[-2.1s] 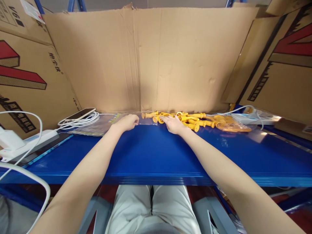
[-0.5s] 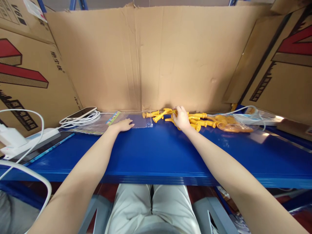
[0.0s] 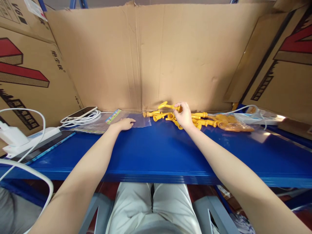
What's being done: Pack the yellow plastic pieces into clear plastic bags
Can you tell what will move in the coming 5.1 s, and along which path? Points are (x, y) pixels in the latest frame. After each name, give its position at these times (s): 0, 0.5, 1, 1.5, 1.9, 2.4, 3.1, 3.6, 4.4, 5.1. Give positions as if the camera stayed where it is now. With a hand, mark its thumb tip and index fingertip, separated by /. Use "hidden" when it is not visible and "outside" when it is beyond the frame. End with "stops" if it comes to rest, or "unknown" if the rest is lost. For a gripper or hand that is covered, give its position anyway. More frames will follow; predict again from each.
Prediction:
clear plastic bag with colored strip: (133, 120) (131, 120) (127, 119) (126, 119) (130, 115) (143, 121) (149, 124) (153, 124) (150, 127) (138, 123)
yellow plastic horn-shaped piece: (170, 107) (154, 124) (158, 124) (158, 123) (157, 119) (155, 124) (150, 123) (150, 121) (145, 128) (135, 125)
left hand: (134, 124)/(136, 122) (134, 122)/(133, 124) (141, 122)/(148, 119) (140, 125)/(144, 125) (142, 118)/(147, 118) (148, 118)/(156, 115) (132, 118)/(134, 115) (141, 119)/(141, 116) (140, 122)/(143, 119) (126, 116)/(122, 108)
right hand: (176, 110)/(174, 107) (160, 124)/(160, 123) (166, 127)/(165, 123) (165, 126)/(164, 123) (163, 123)/(162, 120) (160, 127)/(157, 124) (158, 126)/(156, 126) (157, 127)/(155, 123) (155, 131)/(152, 126) (169, 117)/(166, 114)

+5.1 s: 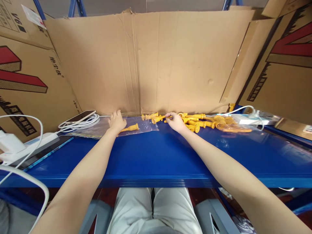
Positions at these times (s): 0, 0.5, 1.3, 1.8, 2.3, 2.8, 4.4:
clear plastic bag with colored strip: (136, 126) (139, 127) (140, 128) (142, 130) stops
yellow plastic horn-shaped piece: (160, 119) (159, 120) (166, 118) (158, 130) (164, 132) (157, 130) (153, 133)
left hand: (124, 120)/(121, 111) (131, 123)/(130, 119) (133, 124)/(132, 119) (139, 124)/(137, 120) (139, 124)/(138, 120) (141, 125)/(140, 120) unknown
right hand: (167, 120)/(164, 117) (157, 119)/(154, 116) (169, 120)/(167, 115) (161, 128)/(158, 130) (163, 133)/(165, 133) (157, 129)/(157, 131) (156, 140)/(156, 135)

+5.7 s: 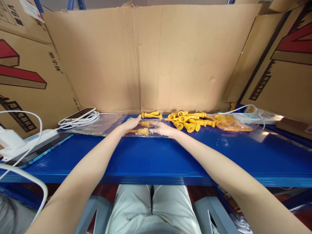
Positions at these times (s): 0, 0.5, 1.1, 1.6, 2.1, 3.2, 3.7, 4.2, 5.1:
yellow plastic horn-shaped piece: hidden hidden hidden (173, 117) (173, 117) (174, 107) (167, 127) (163, 125) (157, 125)
left hand: (141, 115)/(142, 120) (143, 119)/(142, 119) (144, 121)/(144, 120) (144, 121)/(144, 120) (140, 120)/(140, 118) (140, 120)/(140, 119) (139, 120)/(138, 119) (141, 121)/(140, 120) (142, 120)/(141, 119)
right hand: (148, 131)/(144, 125) (149, 135)/(146, 134) (152, 133)/(146, 129) (154, 130)/(148, 130) (173, 120)/(169, 113) (172, 109)/(172, 101) (162, 127)/(158, 119) (166, 126)/(165, 128) (160, 125)/(163, 126)

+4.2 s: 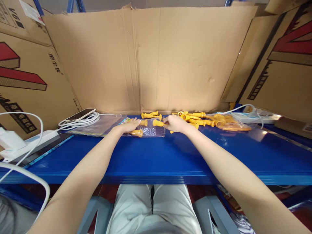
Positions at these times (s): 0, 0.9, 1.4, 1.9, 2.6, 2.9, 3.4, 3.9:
yellow plastic horn-shaped piece: (163, 125) (157, 125) (150, 123) (146, 123) stops
yellow plastic horn-shaped piece: hidden hidden (174, 122) (174, 122) (172, 121) (167, 123) stops
left hand: (141, 121)/(140, 120) (142, 120)/(141, 119) (137, 114)/(137, 116) unknown
right hand: (166, 126)/(165, 128) (159, 125)/(163, 126) (156, 125)/(155, 124) (155, 131)/(150, 124) (167, 120)/(167, 120) (168, 120)/(166, 124) (169, 125)/(164, 122) (171, 122)/(165, 123)

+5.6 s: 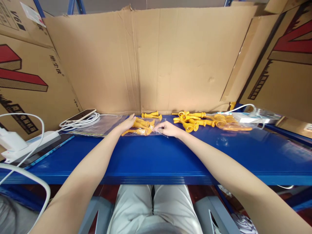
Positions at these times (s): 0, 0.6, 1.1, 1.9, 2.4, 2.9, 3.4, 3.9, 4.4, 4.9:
yellow plastic horn-shaped piece: (184, 124) (183, 121) (178, 118) (158, 122) (149, 125) (149, 125) (148, 126) hidden hidden hidden
left hand: (135, 117)/(134, 113) (133, 118)/(133, 114) (132, 118)/(133, 114) (132, 117)/(133, 114) (135, 113)/(138, 114) (138, 114)/(139, 115) (135, 113)/(139, 115) (138, 116)/(137, 114) (139, 117)/(139, 115) (138, 118)/(139, 118)
right hand: (154, 130)/(152, 132) (178, 122)/(179, 118) (176, 116)/(177, 110) (164, 120)/(162, 118) (155, 125)/(152, 121) (156, 126)/(155, 122) (153, 127)/(154, 125) unknown

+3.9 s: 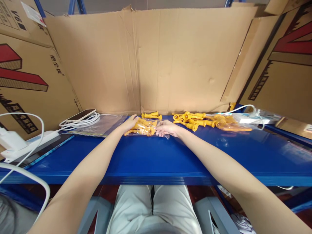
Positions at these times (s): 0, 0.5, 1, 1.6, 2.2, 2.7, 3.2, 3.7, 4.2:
clear plastic bag with colored strip: (146, 127) (147, 127) (146, 127) (148, 130) (148, 134) (150, 134) stops
left hand: (138, 116)/(137, 114) (139, 117)/(138, 115) (138, 118)/(139, 118) (141, 117)/(138, 121) (141, 124)/(139, 127) (142, 128)/(140, 124) (142, 124)/(140, 121) (139, 123)/(138, 123) (140, 122)/(138, 122)

